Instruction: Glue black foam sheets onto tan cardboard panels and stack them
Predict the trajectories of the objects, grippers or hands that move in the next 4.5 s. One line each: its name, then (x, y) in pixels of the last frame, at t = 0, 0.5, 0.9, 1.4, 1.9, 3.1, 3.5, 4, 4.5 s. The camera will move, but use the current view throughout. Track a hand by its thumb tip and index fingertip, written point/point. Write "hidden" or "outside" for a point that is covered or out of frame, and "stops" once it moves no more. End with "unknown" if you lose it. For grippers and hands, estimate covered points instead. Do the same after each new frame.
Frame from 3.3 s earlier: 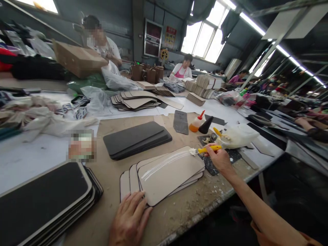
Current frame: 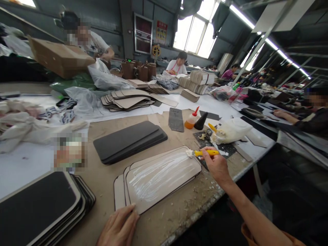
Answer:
yellow-handled glue brush: (203, 153) (192, 181) (175, 196) (163, 187) (157, 170) (209, 166) (167, 202) (153, 189) (170, 163)
right hand: (202, 149)/(202, 151) (195, 178)/(192, 178) (176, 196)/(172, 192) (164, 187)/(162, 185) (161, 167)/(159, 167) (209, 165)/(207, 165) (170, 203)/(164, 202) (153, 189)/(150, 188) (174, 159)/(173, 160)

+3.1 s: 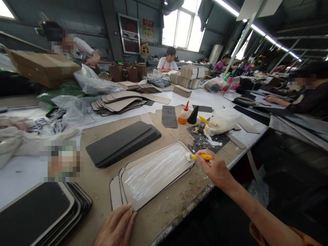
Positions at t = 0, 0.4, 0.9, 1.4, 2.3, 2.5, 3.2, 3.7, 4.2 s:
yellow-handled glue brush: (199, 157) (158, 195) (144, 185) (162, 159) (192, 148) (201, 143) (146, 133) (138, 133) (138, 130)
black foam sheet: (119, 140) (119, 140) (119, 140) (119, 140) (119, 140) (119, 140) (118, 139) (118, 138) (115, 133)
right hand: (199, 155)/(197, 156) (160, 196)/(155, 195) (144, 185)/(142, 184) (164, 154)/(165, 156) (193, 144)/(194, 146) (200, 138)/(200, 140) (133, 138)/(134, 138) (132, 138)/(131, 142) (129, 134)/(129, 136)

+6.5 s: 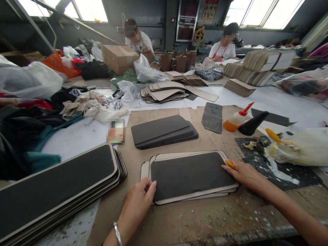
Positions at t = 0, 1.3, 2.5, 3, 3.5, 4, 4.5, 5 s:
yellow-handled glue brush: (238, 171) (239, 172) (241, 178) (240, 183) (237, 182) (238, 181) (243, 186) (239, 183)
tan cardboard panel: (192, 176) (192, 176) (181, 183) (177, 184) (177, 183) (181, 180) (179, 181) (178, 183)
black foam sheet: (191, 175) (193, 179) (182, 186) (179, 187) (179, 186) (179, 183) stops
left hand: (155, 183)/(149, 194) (160, 186)/(151, 197) (147, 186)/(141, 191) (145, 187)/(139, 191) (144, 187)/(139, 191) (140, 182)/(139, 189) (145, 185)/(139, 191) (145, 183)/(139, 192)
right hand: (223, 166)/(223, 168) (225, 165)/(226, 168) (224, 167)/(226, 175) (216, 173)/(224, 178) (216, 175)/(225, 178) stops

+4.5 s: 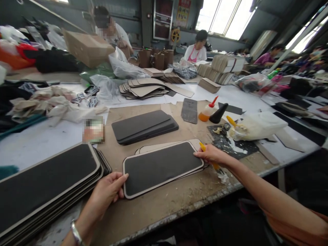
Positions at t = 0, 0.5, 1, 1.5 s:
yellow-handled glue brush: (212, 161) (210, 159) (219, 154) (167, 147)
tan cardboard panel: (163, 167) (163, 168) (166, 165) (88, 174)
black foam sheet: (163, 166) (163, 168) (165, 165) (91, 172)
left hand: (131, 174)/(126, 182) (131, 173)/(126, 184) (129, 176)/(125, 180) outside
right hand: (193, 154)/(202, 157) (194, 155)/(202, 157) (201, 148)/(206, 152) (136, 140)/(150, 144)

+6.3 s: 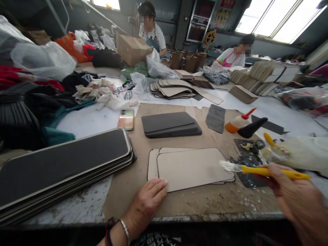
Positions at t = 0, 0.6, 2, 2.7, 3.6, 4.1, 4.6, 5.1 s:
yellow-handled glue brush: (264, 172) (220, 157) (219, 193) (232, 194) (183, 172) (245, 170) (251, 170) (234, 143)
left hand: (163, 194)/(169, 190) (161, 194)/(168, 189) (158, 199)/(164, 191) (157, 199)/(163, 192) (155, 199)/(162, 192) (153, 199)/(160, 192) unknown
right hand: (257, 163)/(255, 166) (223, 151)/(223, 155) (222, 193)/(219, 188) (230, 196)/(226, 192) (187, 173)/(182, 171) (246, 169)/(243, 169) (255, 167)/(250, 168) (234, 137)/(232, 140)

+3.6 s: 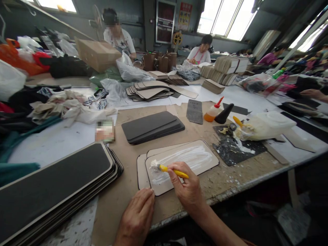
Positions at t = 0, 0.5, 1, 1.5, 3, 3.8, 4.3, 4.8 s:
yellow-handled glue brush: (170, 170) (223, 151) (227, 151) (209, 131) (223, 143) (178, 119) (173, 118) (172, 117)
right hand: (173, 169)/(169, 169) (224, 150)/(222, 151) (229, 147)/(227, 148) (208, 125)/(208, 128) (220, 138)/(221, 141) (169, 122)/(168, 122) (166, 122)/(165, 125) (167, 121)/(165, 125)

